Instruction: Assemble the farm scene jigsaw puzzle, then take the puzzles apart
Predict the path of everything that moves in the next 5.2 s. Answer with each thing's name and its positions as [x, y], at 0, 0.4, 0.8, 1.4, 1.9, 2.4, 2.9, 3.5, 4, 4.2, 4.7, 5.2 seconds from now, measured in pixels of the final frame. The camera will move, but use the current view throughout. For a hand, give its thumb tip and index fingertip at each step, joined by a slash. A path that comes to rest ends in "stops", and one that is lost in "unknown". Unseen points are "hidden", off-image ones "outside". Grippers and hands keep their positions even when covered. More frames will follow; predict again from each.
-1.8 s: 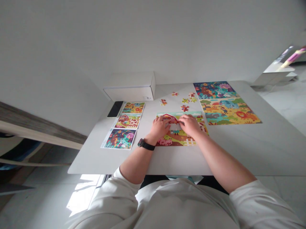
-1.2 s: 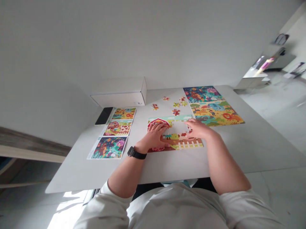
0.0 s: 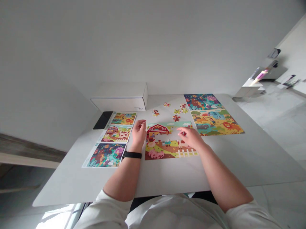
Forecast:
yellow and red puzzle piece: [156, 113] [156, 113] [156, 113] [155, 111] [173, 132] [170, 134] [169, 131] [168, 131] [167, 134] stops
left hand: [145, 123]/[146, 122] [143, 122]/[144, 122] [142, 122]/[142, 122] [141, 121]/[144, 121] [162, 127]/[162, 126] [171, 136]/[167, 136] [166, 130]/[163, 134] [164, 130]/[162, 133] [160, 131]/[160, 132] [161, 134]/[162, 133] [165, 139]/[166, 137] [164, 139]/[166, 137]
right hand: [179, 134]/[176, 131] [177, 130]/[174, 128] [164, 116]/[161, 114] [156, 112]/[158, 110] [172, 129]/[172, 124] [171, 135]/[170, 129] [173, 131]/[173, 132] [172, 135]/[171, 132] [172, 139]/[169, 136] stops

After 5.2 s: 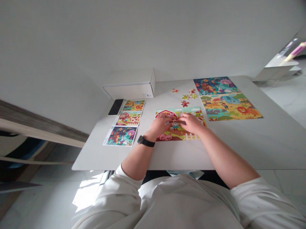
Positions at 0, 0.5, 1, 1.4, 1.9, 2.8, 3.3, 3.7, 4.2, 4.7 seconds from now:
red barn puzzle piece: [185, 104] [185, 104] [185, 104] [185, 104] [185, 104] [185, 104] [185, 104] [185, 103] [183, 98] [175, 114]
left hand: [171, 124]/[173, 122] [171, 124]/[173, 123] [172, 124]/[173, 122] [172, 125]/[174, 126] [174, 127]/[177, 122] [176, 127]/[175, 119] [143, 103]/[148, 106] [143, 104]/[150, 106] [157, 105]/[157, 106] [174, 114]/[171, 117]
right hand: [180, 123]/[176, 122] [181, 122]/[176, 122] [181, 123]/[177, 124] [180, 125]/[178, 126] [180, 125]/[177, 125] [193, 119]/[192, 114] [188, 106]/[188, 103] [183, 106]/[186, 100] [184, 100]/[186, 100] [177, 114]/[179, 115]

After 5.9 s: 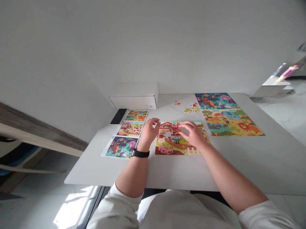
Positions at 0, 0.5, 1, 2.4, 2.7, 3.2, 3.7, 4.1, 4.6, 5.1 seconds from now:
red barn puzzle piece: [175, 128] [167, 135] [167, 135] hidden [165, 131] stops
lime green puzzle piece: [188, 110] [188, 110] [188, 110] [188, 110] [188, 110] [187, 109] [194, 111] [189, 122] [187, 124] [187, 124]
left hand: [159, 123]/[160, 122] [163, 131]/[164, 128] [163, 133]/[164, 128] [169, 134]/[170, 127] [166, 124]/[167, 125] [163, 121]/[164, 125] [168, 124]/[168, 125] [181, 122]/[179, 119] [185, 126]/[182, 124] [184, 125]/[181, 124]
right hand: [180, 131]/[178, 128] [172, 137]/[170, 135] [172, 137]/[170, 136] [195, 131]/[194, 124] [193, 113]/[191, 111] [189, 112]/[187, 108] [196, 113]/[197, 112] [193, 123]/[194, 123] [190, 125]/[191, 124] [190, 126]/[190, 124]

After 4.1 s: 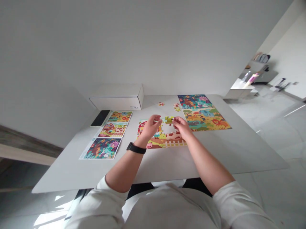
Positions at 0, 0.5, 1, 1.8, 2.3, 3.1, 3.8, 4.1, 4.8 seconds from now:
lime green puzzle piece: [169, 120] [168, 122] [168, 122] [170, 121] [174, 124] [173, 125] stops
left hand: [162, 121]/[161, 118] [166, 124]/[164, 122] [166, 123]/[163, 122] [166, 126]/[169, 120] [169, 126]/[172, 123] [169, 127]/[172, 125] [168, 127]/[172, 126] [168, 126]/[171, 124] [161, 114]/[161, 109]
right hand: [172, 121]/[174, 121] [170, 122]/[172, 122] [170, 124]/[171, 122] [173, 122]/[173, 120] [180, 121]/[177, 120] [178, 125]/[175, 123] [177, 127]/[171, 126] [177, 127]/[171, 127] [177, 127]/[172, 128]

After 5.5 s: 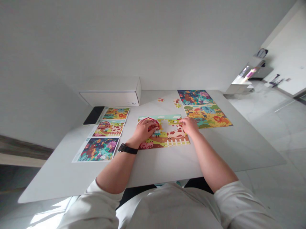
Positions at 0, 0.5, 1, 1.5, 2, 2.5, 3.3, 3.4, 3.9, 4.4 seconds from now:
cow-patterned puzzle piece: [176, 102] [176, 102] [176, 102] [177, 100] [180, 114] [176, 121] [173, 122] stops
left hand: [157, 128]/[157, 125] [156, 127]/[156, 125] [154, 127]/[156, 126] [155, 128]/[156, 125] [154, 127]/[156, 125] [173, 123]/[169, 121] [170, 123]/[165, 122] [170, 124]/[166, 122] [171, 130]/[171, 122] [168, 126]/[167, 118]
right hand: [184, 124]/[178, 123] [180, 116]/[178, 114] [177, 103]/[176, 98] [177, 102]/[177, 100] [180, 116]/[182, 116] [177, 123]/[179, 122] [178, 122]/[178, 120] [177, 123]/[177, 122] [178, 122]/[178, 121] [175, 128]/[174, 121]

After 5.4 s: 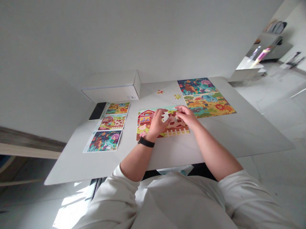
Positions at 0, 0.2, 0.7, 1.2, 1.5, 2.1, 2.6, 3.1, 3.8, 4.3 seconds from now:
left hand: [170, 119]/[168, 112] [170, 121]/[171, 116] [170, 122]/[173, 119] [171, 122]/[175, 119] [170, 123]/[174, 122] [171, 123]/[174, 122] [171, 123]/[175, 121] [173, 123]/[175, 121] [172, 124]/[174, 122] [172, 126]/[173, 121]
right hand: [176, 113]/[174, 109] [175, 114]/[174, 109] [182, 114]/[179, 112] [181, 117]/[177, 116] [178, 120]/[177, 118] [178, 119]/[177, 119] [179, 118]/[177, 117] [180, 116]/[177, 116] [182, 118]/[176, 119] [180, 118]/[175, 119]

